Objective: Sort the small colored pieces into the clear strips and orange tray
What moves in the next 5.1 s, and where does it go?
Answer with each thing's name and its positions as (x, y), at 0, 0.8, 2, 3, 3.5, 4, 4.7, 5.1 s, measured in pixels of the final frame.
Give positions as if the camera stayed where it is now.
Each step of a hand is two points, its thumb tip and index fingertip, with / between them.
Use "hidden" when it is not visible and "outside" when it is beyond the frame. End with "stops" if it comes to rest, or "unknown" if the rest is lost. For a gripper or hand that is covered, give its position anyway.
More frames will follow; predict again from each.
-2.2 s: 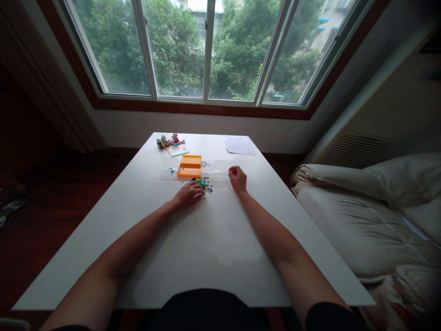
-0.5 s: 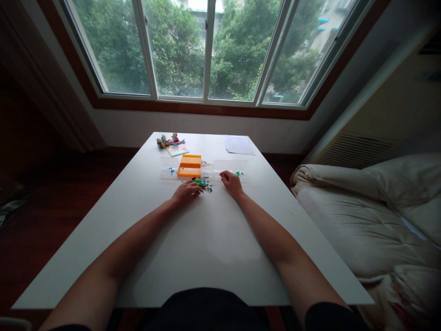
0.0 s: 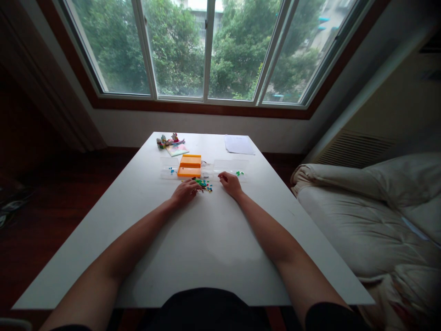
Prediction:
left hand: (196, 190)/(202, 191) (194, 186)/(197, 186) (186, 184)/(189, 184) (186, 189)/(187, 189) (183, 189)/(186, 188) (183, 188)/(185, 188) (187, 191)/(191, 191) (190, 193)/(192, 191)
right hand: (222, 179)/(219, 178) (215, 183)/(211, 183) (235, 171)/(233, 169) (227, 175)/(224, 174) stops

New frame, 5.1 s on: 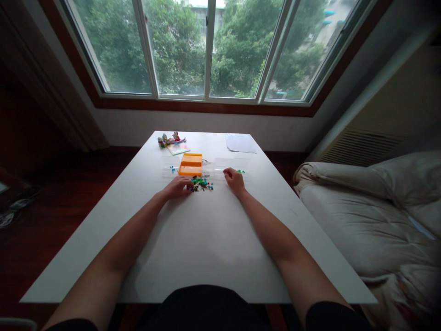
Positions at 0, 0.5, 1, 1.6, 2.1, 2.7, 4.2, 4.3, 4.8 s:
left hand: (191, 192)/(193, 189) (187, 190)/(191, 189) (187, 189)/(189, 189) (183, 179)/(184, 179) (166, 166)/(164, 165) (163, 169)/(162, 165) (199, 185)/(201, 183) stops

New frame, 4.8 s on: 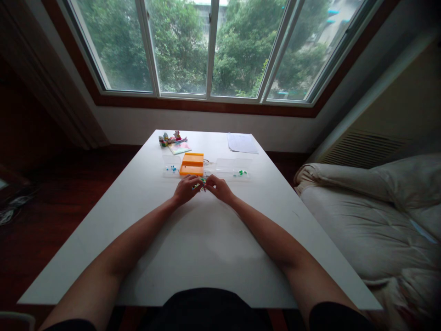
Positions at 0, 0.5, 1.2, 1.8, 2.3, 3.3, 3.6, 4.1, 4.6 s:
left hand: (202, 186)/(203, 186) (186, 174)/(187, 174) (171, 169)/(171, 170) (196, 185)/(198, 177) (201, 193)/(206, 181) (198, 187)/(202, 183) stops
right hand: (205, 186)/(207, 186) (211, 184)/(206, 179) (206, 188)/(202, 184) (206, 184)/(199, 179) (212, 181)/(206, 178) (213, 182)/(207, 179) (215, 183)/(209, 179) (213, 186)/(206, 181) (214, 184)/(209, 184)

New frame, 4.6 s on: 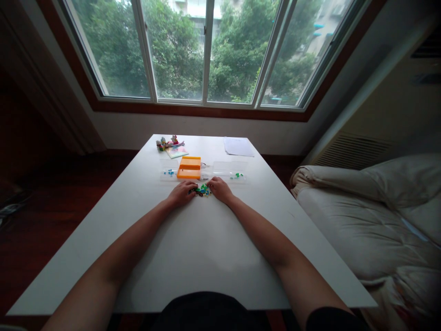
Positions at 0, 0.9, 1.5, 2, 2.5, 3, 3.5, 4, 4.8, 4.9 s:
small green piece: hidden hidden (216, 195) (216, 195) (216, 195) (215, 196) (225, 180) hidden hidden hidden
left hand: (195, 193)/(200, 187) (196, 193)/(200, 188) (192, 190)/(196, 186) (191, 189)/(195, 186) (190, 188)/(194, 186) stops
right hand: (211, 186)/(206, 186) (213, 186)/(208, 185) (214, 187)/(211, 185) (221, 179)/(219, 178) (237, 172)/(235, 170) (217, 197)/(217, 195) (225, 177)/(226, 177) (225, 177)/(224, 177) (215, 185)/(214, 184) (214, 183)/(214, 181)

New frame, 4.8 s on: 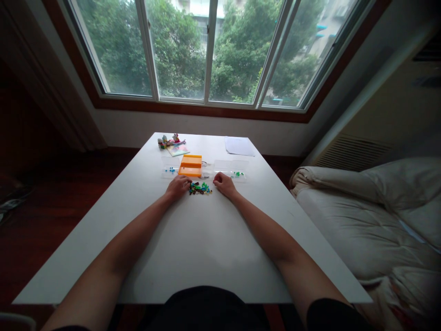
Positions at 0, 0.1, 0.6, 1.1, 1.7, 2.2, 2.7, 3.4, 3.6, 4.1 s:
small red piece: (214, 182) (214, 179) (209, 171) stops
left hand: (189, 183)/(193, 183) (189, 184)/(192, 183) (188, 184)/(191, 183) (189, 184)/(192, 184) (189, 184)/(192, 183) (189, 183)/(193, 183) (189, 184)/(192, 183) (189, 184)/(192, 183) (190, 183)/(194, 182) (206, 192)/(209, 192)
right hand: (216, 182)/(216, 181) (216, 180)/(215, 179) (211, 172)/(209, 171) (213, 193)/(211, 194) (213, 193)/(211, 193) (213, 192)/(210, 193) (213, 193)/(210, 193) (213, 176)/(213, 175) (213, 170)/(211, 167) (218, 177)/(215, 176)

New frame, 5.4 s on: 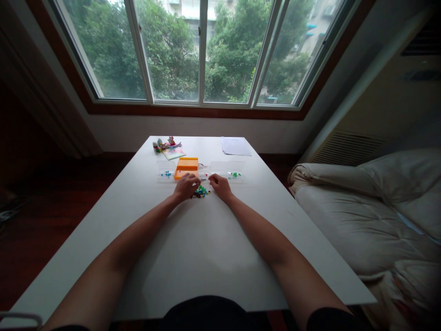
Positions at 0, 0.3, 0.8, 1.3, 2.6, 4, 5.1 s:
left hand: (199, 184)/(200, 185) (187, 171)/(188, 171) (182, 172)/(183, 171) (183, 173)/(183, 172) (202, 182)/(202, 179) (184, 178)/(186, 178) (185, 181)/(187, 182)
right hand: (212, 181)/(209, 180) (213, 181)/(209, 180) (213, 182)/(209, 181) (212, 182)/(209, 181) (206, 183)/(203, 181) (198, 188)/(195, 187) (216, 171)/(216, 169)

